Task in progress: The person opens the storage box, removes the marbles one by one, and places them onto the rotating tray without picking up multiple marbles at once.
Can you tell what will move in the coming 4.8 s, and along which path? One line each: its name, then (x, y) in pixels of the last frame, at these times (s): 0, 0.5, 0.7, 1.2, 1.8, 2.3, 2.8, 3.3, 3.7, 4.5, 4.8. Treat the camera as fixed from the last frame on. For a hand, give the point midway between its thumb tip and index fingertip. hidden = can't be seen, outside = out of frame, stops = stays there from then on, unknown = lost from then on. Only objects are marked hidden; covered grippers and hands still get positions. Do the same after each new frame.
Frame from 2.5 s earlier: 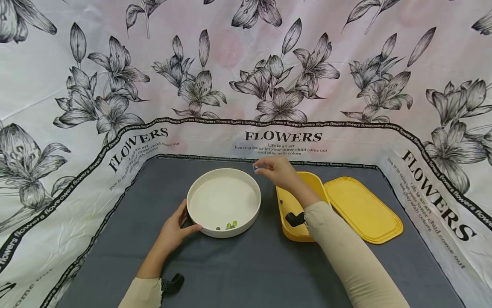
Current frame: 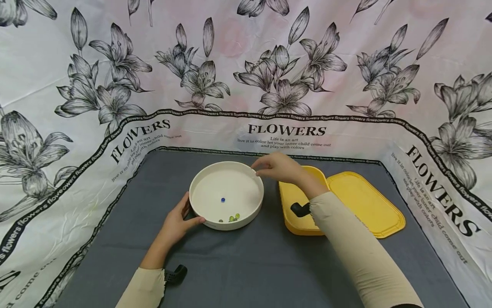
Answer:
brownish glass marble: (301, 180) (301, 180) (301, 180) (301, 180) (301, 180) (300, 176) (300, 172) (300, 169) (296, 162) (274, 161) (265, 163)
right hand: (257, 172) (284, 173) (289, 171) (297, 169) (303, 174) (303, 181) (302, 183) (301, 168) (297, 161) (275, 161) (265, 164)

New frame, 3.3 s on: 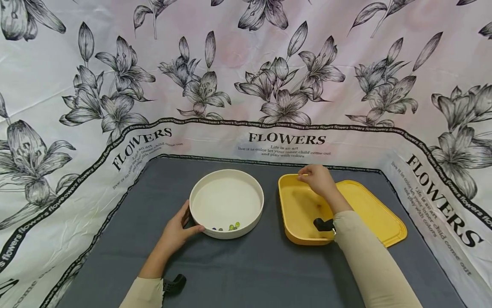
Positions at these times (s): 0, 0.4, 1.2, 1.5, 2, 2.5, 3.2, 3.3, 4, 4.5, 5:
brownish glass marble: (300, 176) (295, 169) (273, 168) (264, 170) (244, 176) (230, 177) (220, 182) (219, 182) (219, 195) stops
right hand: (301, 176) (296, 169) (274, 169) (264, 172) (246, 177) (233, 178) (224, 182) (223, 183) (227, 177) (250, 166) (275, 171)

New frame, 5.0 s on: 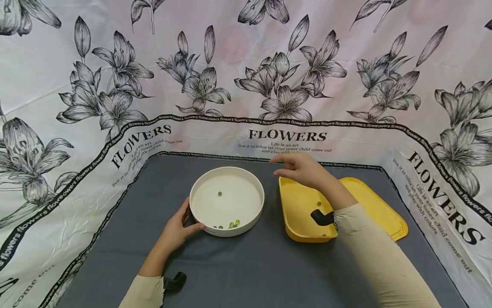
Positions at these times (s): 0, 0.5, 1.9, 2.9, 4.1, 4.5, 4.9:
brownish glass marble: (319, 204) (319, 204) (319, 204) (319, 203) (319, 192) (310, 184) (289, 176)
right hand: (275, 169) (302, 183) (322, 201) (321, 203) (321, 192) (312, 184) (292, 177)

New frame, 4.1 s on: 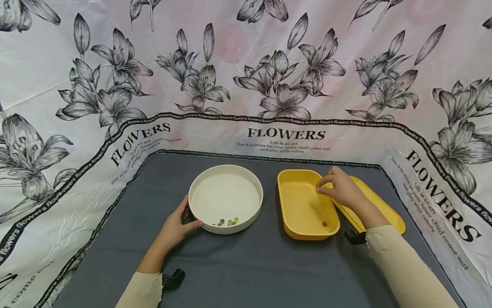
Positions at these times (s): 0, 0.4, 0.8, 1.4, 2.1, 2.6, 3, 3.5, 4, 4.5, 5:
brownish glass marble: (317, 190) (308, 182) (287, 174) (256, 176) (230, 177) (223, 186) (224, 220) stops
right hand: (319, 190) (311, 182) (291, 175) (258, 177) (234, 177) (228, 185) (229, 186) (246, 179) (283, 186) (303, 202) (315, 214)

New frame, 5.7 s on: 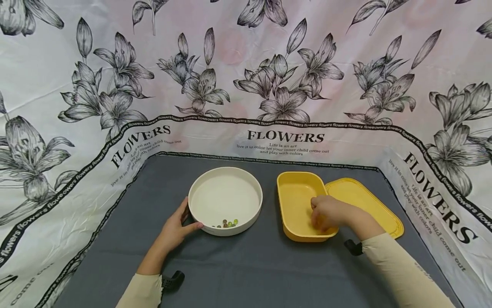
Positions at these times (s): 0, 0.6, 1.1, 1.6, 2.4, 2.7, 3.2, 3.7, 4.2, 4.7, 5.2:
brownish glass marble: hidden hidden hidden (303, 215) (288, 193) (280, 188) (260, 182) (246, 177) (234, 177) (229, 178) (230, 197)
right hand: (319, 229) (316, 235) (315, 233) (306, 216) (291, 194) (284, 189) (265, 182) (250, 177) (239, 176) (233, 179) (233, 180)

